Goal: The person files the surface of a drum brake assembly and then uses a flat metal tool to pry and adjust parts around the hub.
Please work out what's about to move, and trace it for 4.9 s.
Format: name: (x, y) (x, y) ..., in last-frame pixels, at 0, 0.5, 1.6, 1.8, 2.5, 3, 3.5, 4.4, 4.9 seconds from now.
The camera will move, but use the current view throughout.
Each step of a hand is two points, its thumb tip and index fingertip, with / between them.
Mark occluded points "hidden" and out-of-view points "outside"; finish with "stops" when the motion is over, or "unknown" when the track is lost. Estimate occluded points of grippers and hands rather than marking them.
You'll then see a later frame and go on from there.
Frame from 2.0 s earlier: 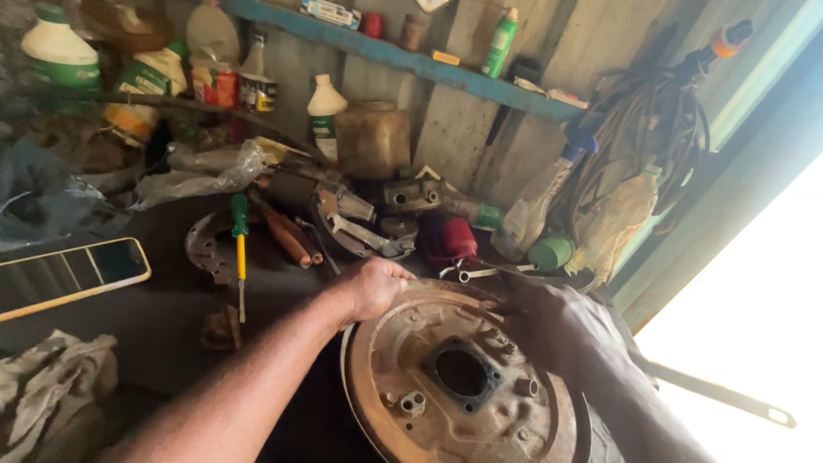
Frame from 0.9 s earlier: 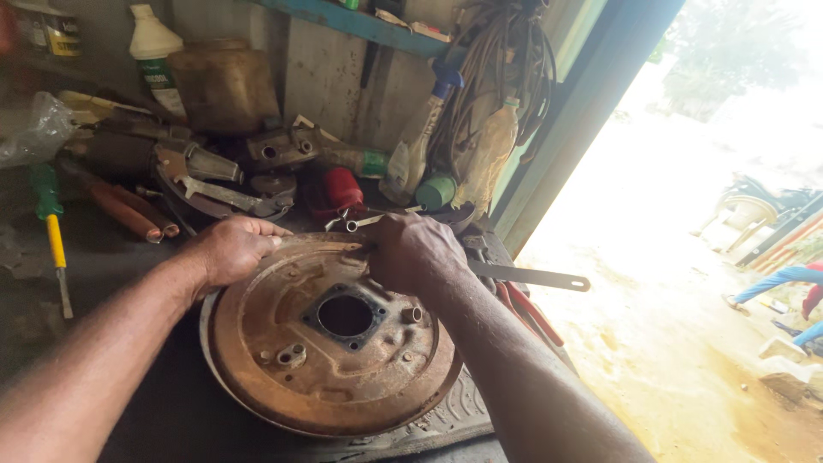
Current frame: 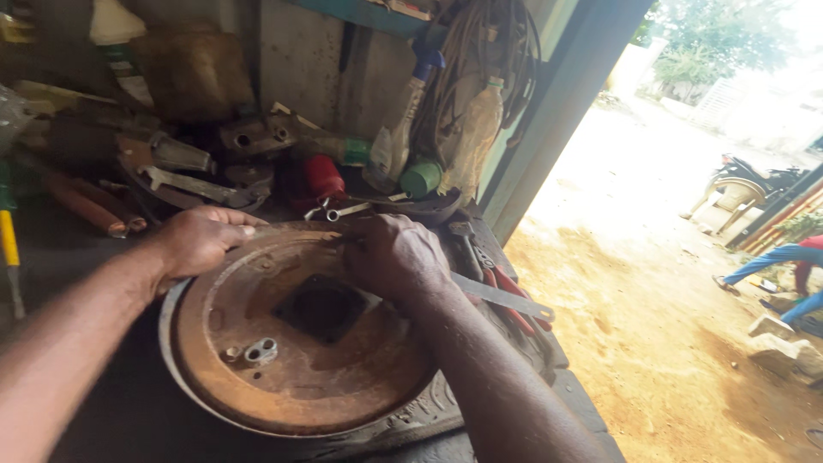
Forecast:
flat metal hacksaw blade: (450, 278) (447, 281) (443, 282) (447, 279) (565, 288) (662, 296) (466, 275) (467, 282) (468, 282)
rusty round drum brake backing plate: (315, 316) (315, 318) (323, 318) (325, 314) (329, 317) (333, 322) (340, 317) (333, 320) (330, 319)
right hand: (348, 254)/(341, 229) (351, 254)/(338, 228) (344, 252)/(330, 228) (341, 252)/(331, 230) (481, 242)/(474, 229) (524, 235)/(511, 212) (376, 236)/(379, 220) (388, 245)/(384, 227) (387, 244)/(390, 235)

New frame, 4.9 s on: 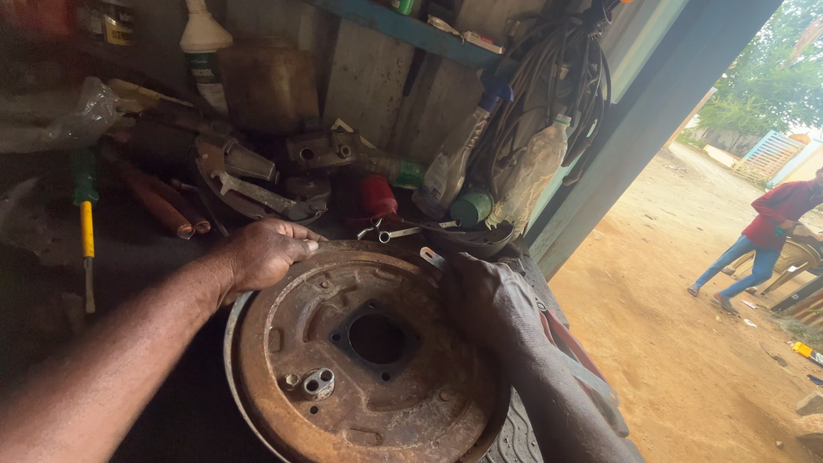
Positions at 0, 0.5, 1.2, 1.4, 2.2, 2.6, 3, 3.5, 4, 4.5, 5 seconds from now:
flat metal hacksaw blade: (527, 328) (526, 329) (522, 329) (525, 330) (524, 330) (523, 332) (523, 332) (542, 335) (563, 339) (570, 338) (567, 344)
right hand: (445, 276)/(447, 265) (445, 280)/(443, 260) (444, 278)/(444, 266) (440, 278)/(439, 260) (438, 280)/(439, 270) (435, 280)/(439, 268) (435, 280)/(438, 266) (470, 257)/(475, 231) (447, 295)/(442, 288) (453, 319)/(448, 309) (447, 305)/(443, 294)

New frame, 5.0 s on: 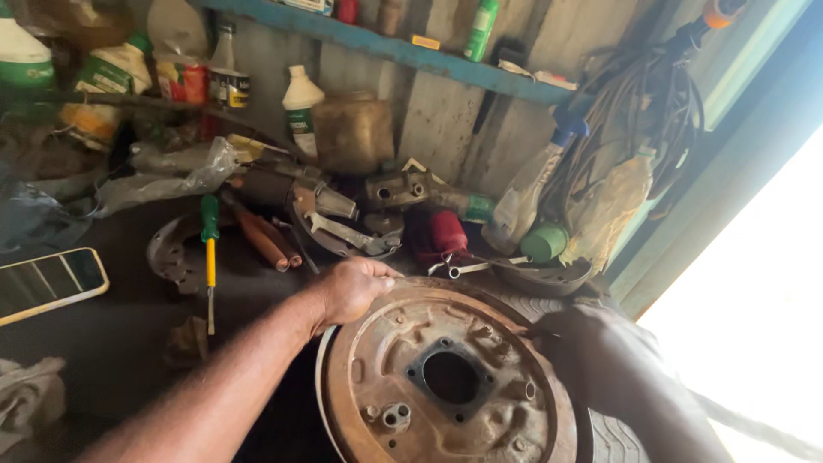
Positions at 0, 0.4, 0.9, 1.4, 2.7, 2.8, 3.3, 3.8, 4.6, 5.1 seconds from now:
flat metal hacksaw blade: (675, 392) (667, 386) (661, 364) (671, 372) (613, 340) (577, 328) (619, 331) (616, 337) (552, 324) (603, 340)
rusty round drum brake backing plate: (450, 379) (451, 383) (453, 378) (455, 373) (463, 380) (460, 384) (459, 383) (468, 381) (459, 383) (458, 382)
left hand: (392, 284)/(404, 287) (397, 286)/(408, 289) (395, 279)/(407, 281) (394, 277)/(403, 277) (394, 283)/(401, 282) (394, 293)/(401, 285) (392, 285)/(400, 286) (393, 280)/(399, 287) (391, 258)/(393, 282) (403, 285)/(407, 289)
right hand: (534, 339)/(529, 326) (513, 335)/(515, 318) (504, 327)/(501, 300) (523, 337)/(511, 326) (461, 305)/(442, 277) (452, 313)/(438, 299) (467, 313)/(454, 285) (467, 313)/(460, 294) (404, 307)/(409, 296) (455, 311)/(439, 287)

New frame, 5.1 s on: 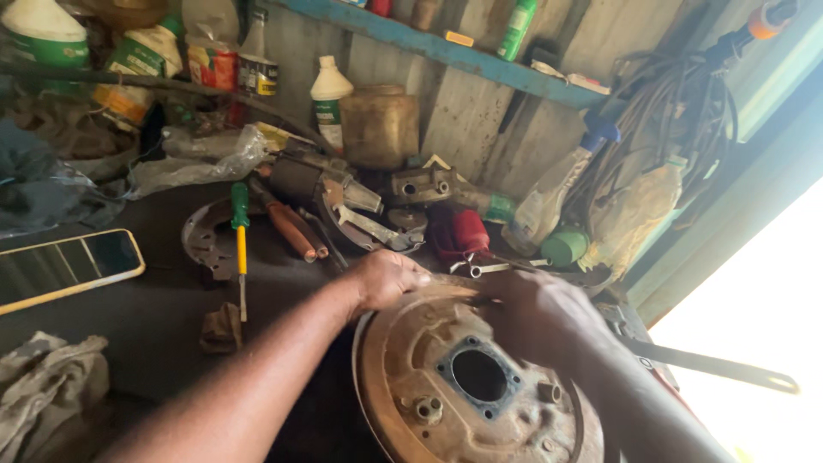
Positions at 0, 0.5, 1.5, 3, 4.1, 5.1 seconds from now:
flat metal hacksaw blade: (633, 346) (750, 448) (765, 455) (750, 430) (696, 364) (729, 395)
right hand: (486, 310)/(469, 286) (602, 364)/(600, 354) (617, 404)/(590, 393) (596, 377)/(584, 369) (537, 337)/(516, 308) (568, 349)/(562, 346)

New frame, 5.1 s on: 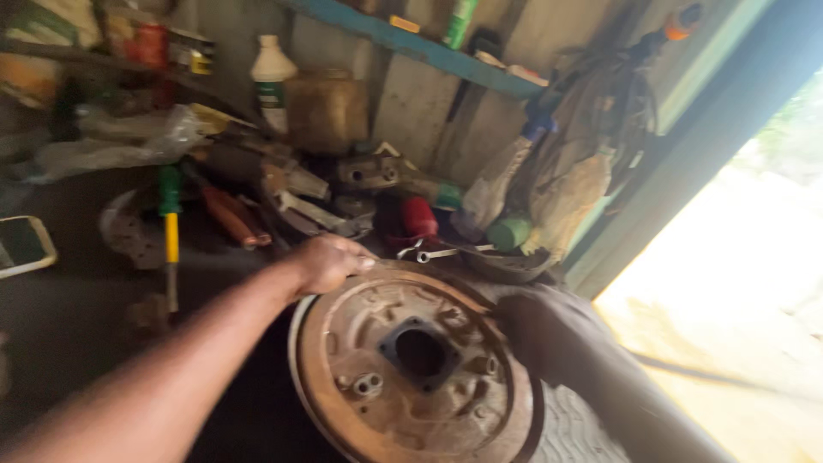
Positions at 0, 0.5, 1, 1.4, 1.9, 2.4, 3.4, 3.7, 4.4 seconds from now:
flat metal hacksaw blade: (630, 355) (613, 368) (598, 380) (589, 387) (611, 406) (599, 378) (603, 343) (589, 331) (586, 339)
rusty round drum brake backing plate: (417, 356) (418, 357) (410, 368) (404, 360) (400, 356) (402, 354) (406, 356) (411, 358) (415, 357)
right hand: (498, 324)/(494, 322) (547, 348)/(535, 335) (539, 352)/(529, 336) (535, 359)/(530, 338) (503, 363)/(499, 334) (530, 341)/(521, 315) (508, 334)/(505, 327) (492, 320)/(487, 305) (502, 321)/(500, 301)

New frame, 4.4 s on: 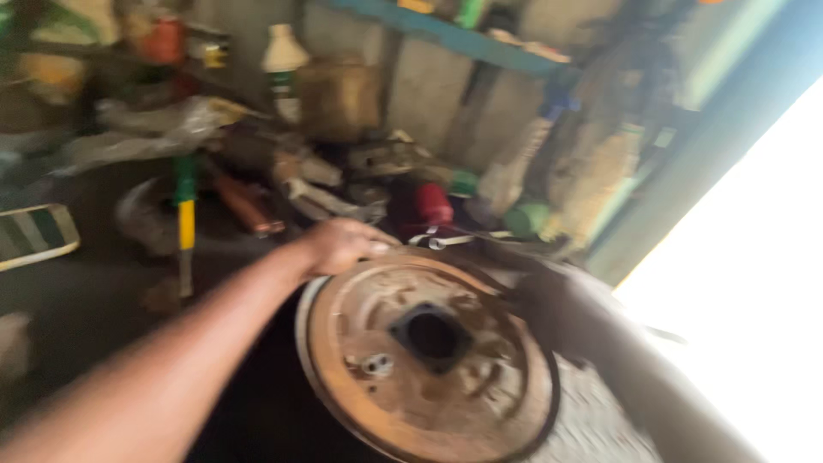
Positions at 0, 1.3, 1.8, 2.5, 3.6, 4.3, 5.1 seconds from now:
flat metal hacksaw blade: (604, 318) (580, 334) (630, 348) (743, 382) (721, 368) hidden hidden
rusty round drum brake backing plate: (430, 342) (359, 321) (407, 322) (404, 328) (406, 322) (401, 321) (413, 325)
left hand: (379, 252)/(389, 250) (360, 243)/(365, 247) (347, 251)/(359, 246) (333, 250)/(351, 247) (329, 250)/(339, 245) (332, 249)/(348, 246) (343, 251)/(357, 248)
right hand: (517, 302)/(514, 282) (481, 295)/(478, 276) (516, 305)/(509, 276) (569, 331)/(556, 330) (551, 319)/(544, 318) (605, 238)/(599, 238) (590, 264)/(582, 272)

